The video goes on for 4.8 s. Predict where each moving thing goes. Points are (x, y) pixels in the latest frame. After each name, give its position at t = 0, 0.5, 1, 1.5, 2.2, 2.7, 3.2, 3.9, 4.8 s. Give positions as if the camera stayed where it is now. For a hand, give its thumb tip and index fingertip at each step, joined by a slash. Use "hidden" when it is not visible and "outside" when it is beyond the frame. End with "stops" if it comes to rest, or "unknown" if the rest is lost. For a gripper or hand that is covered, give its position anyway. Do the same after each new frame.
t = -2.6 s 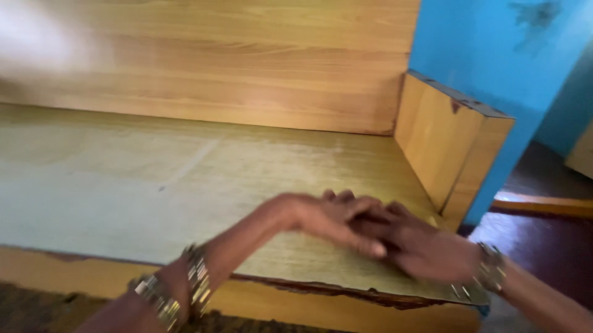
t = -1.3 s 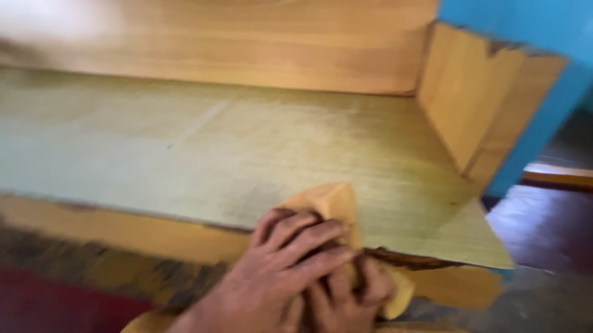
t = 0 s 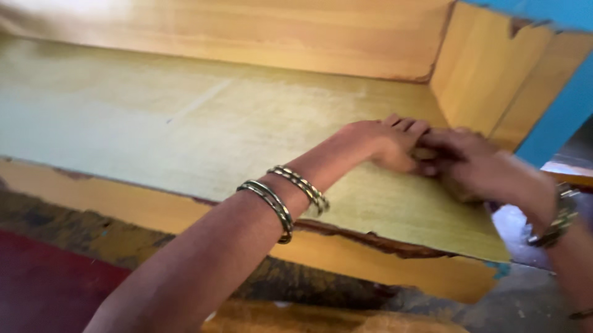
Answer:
yellow cleaning cloth: (437, 166) (480, 176) (512, 120) (557, 88) (502, 18) (527, 21) (480, 11) (536, 32) (526, 36)
left hand: (437, 174)/(425, 130) (480, 198)/(496, 121) (475, 149)/(520, 84) (534, 115)/(571, 30) (502, 26)/outside (522, 29)/outside (479, 11)/outside (507, 48)/(512, 30) (483, 55)/(473, 66)
right hand: (428, 164)/(408, 147) (516, 193)/(479, 175) (486, 149)/(489, 131) (581, 97)/(569, 76) (514, 23)/(491, 15) (530, 27)/(511, 10) (500, 16)/(480, 3) (537, 34)/(518, 37) (477, 82)/(480, 60)

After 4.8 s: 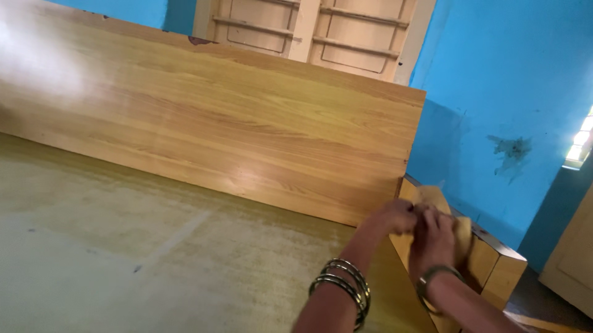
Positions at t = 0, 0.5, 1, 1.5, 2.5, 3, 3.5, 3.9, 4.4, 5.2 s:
yellow cleaning cloth: (447, 215) (434, 189) (421, 198) (418, 211) (488, 293) outside (395, 270) (396, 251) (282, 228) (390, 285)
left hand: (418, 221)/(411, 227) (422, 196)/(409, 180) (412, 202)/(403, 185) (420, 214)/(412, 217) (480, 289)/(455, 262) (430, 304)/(409, 289) (406, 256)/(390, 251) (400, 245)/(391, 240) (330, 246)/(313, 237) (447, 299)/(416, 295)
right hand: (418, 246)/(417, 226) (403, 214)/(410, 205) (388, 220)/(394, 217) (379, 230)/(381, 227) (423, 306)/(429, 298) (358, 301)/(356, 283) (359, 246)/(370, 241) (364, 235)/(377, 236) (273, 240)/(277, 229) (384, 321)/(378, 296)

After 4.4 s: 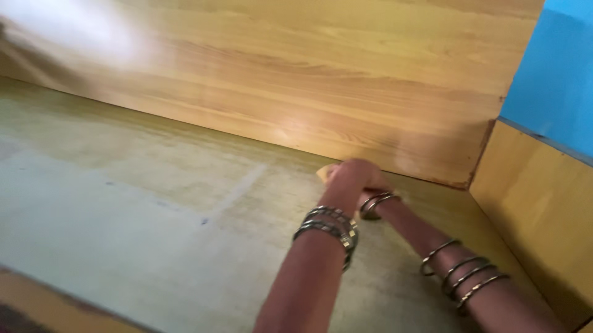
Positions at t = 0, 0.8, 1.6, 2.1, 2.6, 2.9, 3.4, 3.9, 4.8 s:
yellow cleaning cloth: (341, 179) (470, 243) (333, 254) (471, 274) (455, 316) (344, 269) (313, 195) (321, 183) (334, 165)
left hand: (398, 199)/(375, 189) (551, 262)/(502, 254) (361, 218)/(345, 215) (553, 292)/(516, 266) (478, 268)/(455, 257) (357, 214)/(346, 210) (339, 176)/(322, 172) (492, 212)/(467, 210) (374, 174)/(356, 167)
right hand: (330, 192)/(333, 181) (460, 279)/(452, 252) (291, 237)/(297, 227) (475, 314)/(474, 297) (403, 303)/(410, 301) (290, 257)/(296, 246) (324, 203)/(314, 192) (427, 201)/(418, 191) (324, 173)/(314, 164)

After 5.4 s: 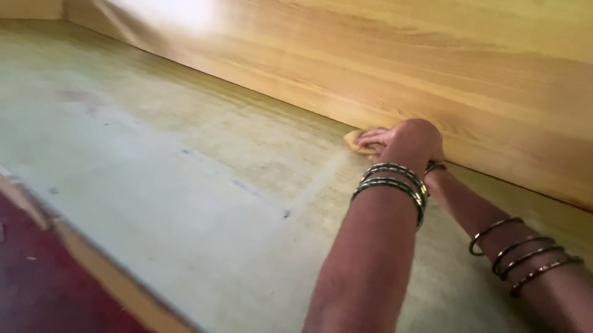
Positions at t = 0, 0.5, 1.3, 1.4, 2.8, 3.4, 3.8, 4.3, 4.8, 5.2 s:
yellow cleaning cloth: (372, 143) (307, 203) (311, 230) (296, 219) (268, 152) (285, 129) (300, 149) (325, 132) (417, 148) (487, 182)
left hand: (401, 165)/(376, 149) (377, 200)/(331, 189) (325, 187)/(291, 171) (306, 179)/(272, 165) (301, 135)/(291, 140) (314, 124)/(303, 125) (345, 138)/(331, 136) (371, 126)/(353, 128) (457, 155)/(434, 162) (533, 195)/(496, 208)
right hand: (373, 154)/(361, 143) (307, 203)/(303, 188) (276, 213)/(270, 206) (265, 199)/(261, 193) (273, 151)/(273, 153) (285, 142)/(286, 144) (323, 168)/(322, 154) (329, 148)/(321, 141) (386, 175)/(378, 164) (439, 203)/(430, 190)

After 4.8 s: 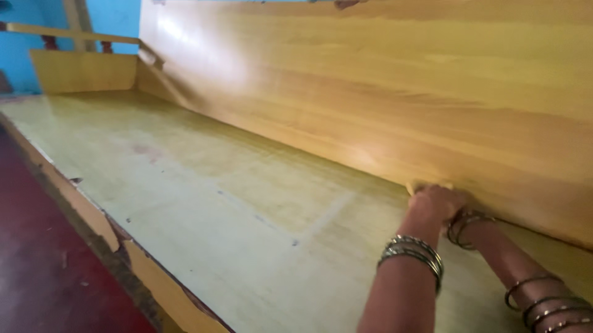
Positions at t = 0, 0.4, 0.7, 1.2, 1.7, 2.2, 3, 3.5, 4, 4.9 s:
yellow cleaning cloth: (428, 192) (499, 226) (541, 278) (575, 261) outside outside (577, 276) outside (517, 260) (435, 278)
left hand: (466, 199)/(446, 206) (545, 240)/(512, 252) (572, 246)/(534, 269) outside/(560, 267) outside/(592, 275) outside outside outside/(582, 286) outside/(542, 243) (469, 247)/(425, 227)
right hand: (400, 218)/(393, 207) (454, 247)/(445, 233) (490, 243)/(483, 231) (509, 231)/(508, 221) (519, 248)/(522, 237) (562, 332)/(551, 311) (538, 300)/(537, 287) (533, 322)/(510, 288) (490, 253)/(484, 233) (393, 257)/(386, 244)

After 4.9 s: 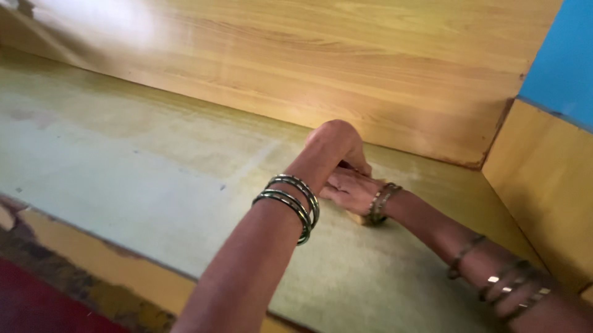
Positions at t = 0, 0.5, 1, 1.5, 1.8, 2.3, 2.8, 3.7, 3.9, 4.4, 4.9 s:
yellow cleaning cloth: (352, 203) (349, 176) (474, 117) outside (573, 128) outside outside outside outside outside outside
left hand: (375, 174)/(343, 165) (363, 171)/(333, 164) (487, 116)/(452, 101) outside/(588, 133) outside outside outside outside outside outside outside
right hand: (318, 192)/(312, 183) (317, 184)/(315, 177) (449, 146)/(439, 131) (580, 190)/(577, 181) (584, 154)/(582, 149) (563, 159)/(565, 152) outside outside outside outside (540, 151)/(552, 128)

